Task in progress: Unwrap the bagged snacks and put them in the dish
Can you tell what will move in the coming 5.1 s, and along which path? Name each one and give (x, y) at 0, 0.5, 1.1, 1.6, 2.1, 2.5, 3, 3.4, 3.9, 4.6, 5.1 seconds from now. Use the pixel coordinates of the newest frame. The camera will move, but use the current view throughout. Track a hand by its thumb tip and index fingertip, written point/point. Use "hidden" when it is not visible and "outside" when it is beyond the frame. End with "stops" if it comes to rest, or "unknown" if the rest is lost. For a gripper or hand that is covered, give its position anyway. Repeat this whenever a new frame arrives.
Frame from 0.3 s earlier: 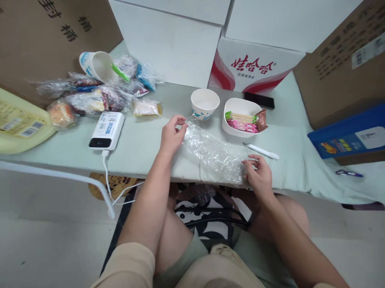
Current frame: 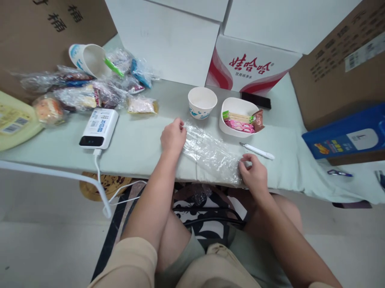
clear plastic wrap sheet: (211, 154) (213, 162) (214, 163) (210, 158) (220, 151) (226, 150) (228, 152) (225, 157) (224, 153) (231, 146) (236, 154)
left hand: (182, 130)/(184, 128) (186, 132)/(191, 126) (200, 131)/(192, 113) (207, 134)/(210, 135) (213, 145)/(212, 136) (211, 145)/(211, 137) (212, 143)/(212, 141) (210, 141)/(210, 138) (211, 145)/(207, 130) (221, 145)/(218, 142) (218, 143)/(216, 143)
right hand: (240, 162)/(241, 158) (245, 173)/(247, 162) (212, 153)/(220, 151) (228, 141)/(231, 141) (229, 149)/(228, 142) (239, 146)/(235, 140) (239, 144)/(238, 140) (235, 158)/(231, 152) (240, 162)/(235, 149) (237, 151)/(238, 150) (250, 148)/(243, 151)

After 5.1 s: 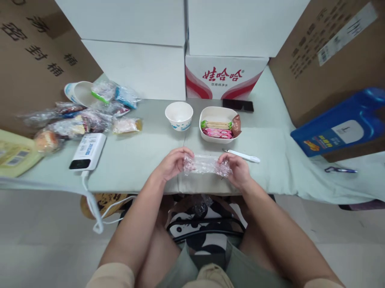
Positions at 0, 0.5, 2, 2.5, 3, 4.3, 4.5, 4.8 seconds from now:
clear plastic wrap sheet: (206, 166) (209, 155) (196, 109) (188, 113) (182, 117) stops
clear plastic wrap sheet: (125, 126) (125, 126) (125, 126) (125, 126) (132, 137) (185, 150) (193, 147) (189, 143)
yellow snack packet: (128, 126) (128, 126) (128, 126) (128, 126) (132, 138) (184, 149) (192, 145) (187, 142)
white craft knife: (243, 155) (243, 155) (243, 155) (243, 155) hidden (237, 154) (212, 155) (206, 158)
left hand: (190, 155)/(190, 155) (196, 157)/(189, 144) (184, 151)/(183, 150) (178, 155)/(179, 155) (186, 173)/(181, 171) (184, 145)/(178, 137) (199, 157)/(189, 137) (196, 152)/(183, 134)
right hand: (223, 157)/(220, 161) (220, 156)/(224, 153) (189, 117)/(192, 115) unknown

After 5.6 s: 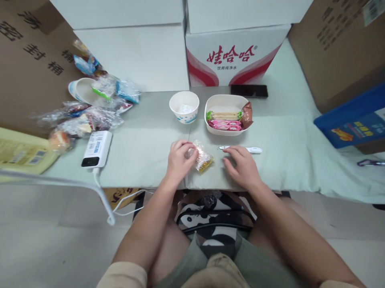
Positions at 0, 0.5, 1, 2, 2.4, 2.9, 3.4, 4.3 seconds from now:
clear plastic wrap sheet: (200, 158) (197, 159) (208, 154) (202, 166) (205, 170) (209, 173) (212, 165) (200, 167)
yellow snack packet: (203, 160) (203, 161) (208, 157) (204, 159) (207, 160) (213, 164) (211, 160) (218, 162)
left hand: (196, 152)/(196, 150) (192, 145)/(189, 149) (180, 138)/(179, 142) (175, 159)/(173, 167) (191, 174)/(191, 153) (199, 168)/(202, 160) (193, 153)/(193, 158) (195, 159)/(192, 158)
right hand: (225, 158)/(222, 152) (217, 168)/(208, 158) (238, 157)/(233, 148) (222, 184)/(219, 184) (229, 172)/(219, 156) (236, 176)/(224, 158) (226, 171)/(220, 164) (215, 170)/(212, 154)

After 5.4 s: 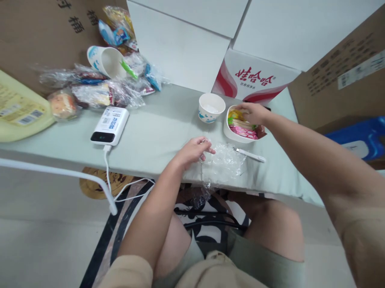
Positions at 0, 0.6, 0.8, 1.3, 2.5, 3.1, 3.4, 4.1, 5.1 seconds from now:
clear plastic wrap sheet: (221, 164) (216, 166) (218, 168) (221, 166) (227, 157) (223, 158) (220, 155) (236, 159) (224, 159)
left hand: (212, 145)/(208, 148) (209, 156)/(208, 145) (211, 148)/(210, 151) (212, 155)/(213, 145) (204, 132)/(201, 137) (201, 131)/(197, 134) (197, 124)/(188, 120) (213, 147)/(211, 151) (210, 157)/(204, 162)
right hand: (243, 112)/(236, 109) (241, 183)/(237, 170) (251, 187)/(243, 181) (244, 159)/(240, 154) (268, 148)/(266, 145) (232, 187)/(220, 171) (231, 188)/(219, 170) (257, 184)/(265, 158) (250, 160)/(240, 169)

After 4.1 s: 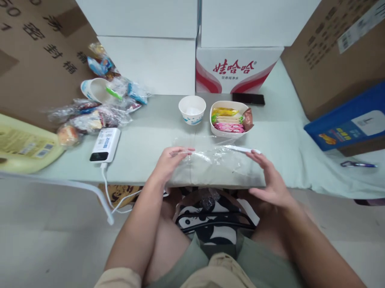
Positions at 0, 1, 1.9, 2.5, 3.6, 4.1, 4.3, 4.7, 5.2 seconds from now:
clear plastic wrap sheet: (215, 160) (202, 162) (213, 159) (216, 158) (218, 162) (216, 165) (218, 164) (212, 168) (214, 180)
left hand: (189, 152)/(190, 156) (184, 163)/(180, 169) (187, 151)/(187, 158) (186, 149)/(185, 156) (189, 150)/(185, 154) (184, 158)/(185, 163) (187, 162)/(187, 171) (188, 159)/(181, 155) (207, 165)/(203, 158)
right hand: (242, 183)/(247, 154) (230, 158)/(226, 169) (251, 150)/(240, 157) (251, 143)/(247, 147) (256, 147)/(254, 153) (251, 155)/(252, 147) (249, 152)/(251, 144) (239, 166)/(235, 152) (222, 179)/(217, 171)

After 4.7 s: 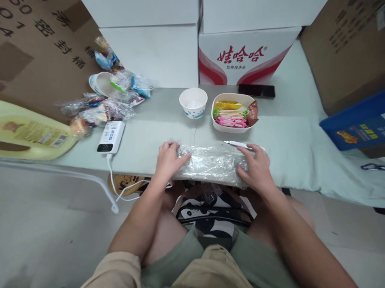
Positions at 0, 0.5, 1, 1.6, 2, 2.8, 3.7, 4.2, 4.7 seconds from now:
clear plastic wrap sheet: (212, 163) (211, 176) (210, 151) (218, 160) (219, 162) (219, 150) (216, 152) (228, 148) (216, 152)
left hand: (187, 153)/(181, 148) (205, 160)/(202, 153) (194, 133)/(197, 132) (211, 153)/(212, 145) (204, 149)/(207, 153) (211, 150)/(210, 146) (207, 155)/(205, 137) (219, 154)/(214, 141) (215, 150)/(213, 146)
right hand: (240, 163)/(237, 148) (220, 176)/(216, 167) (219, 157)/(223, 158) (230, 151)/(226, 152) (241, 145)/(240, 136) (228, 149)/(231, 139) (226, 156)/(232, 144) (230, 153)/(233, 154) (215, 159)/(220, 149)

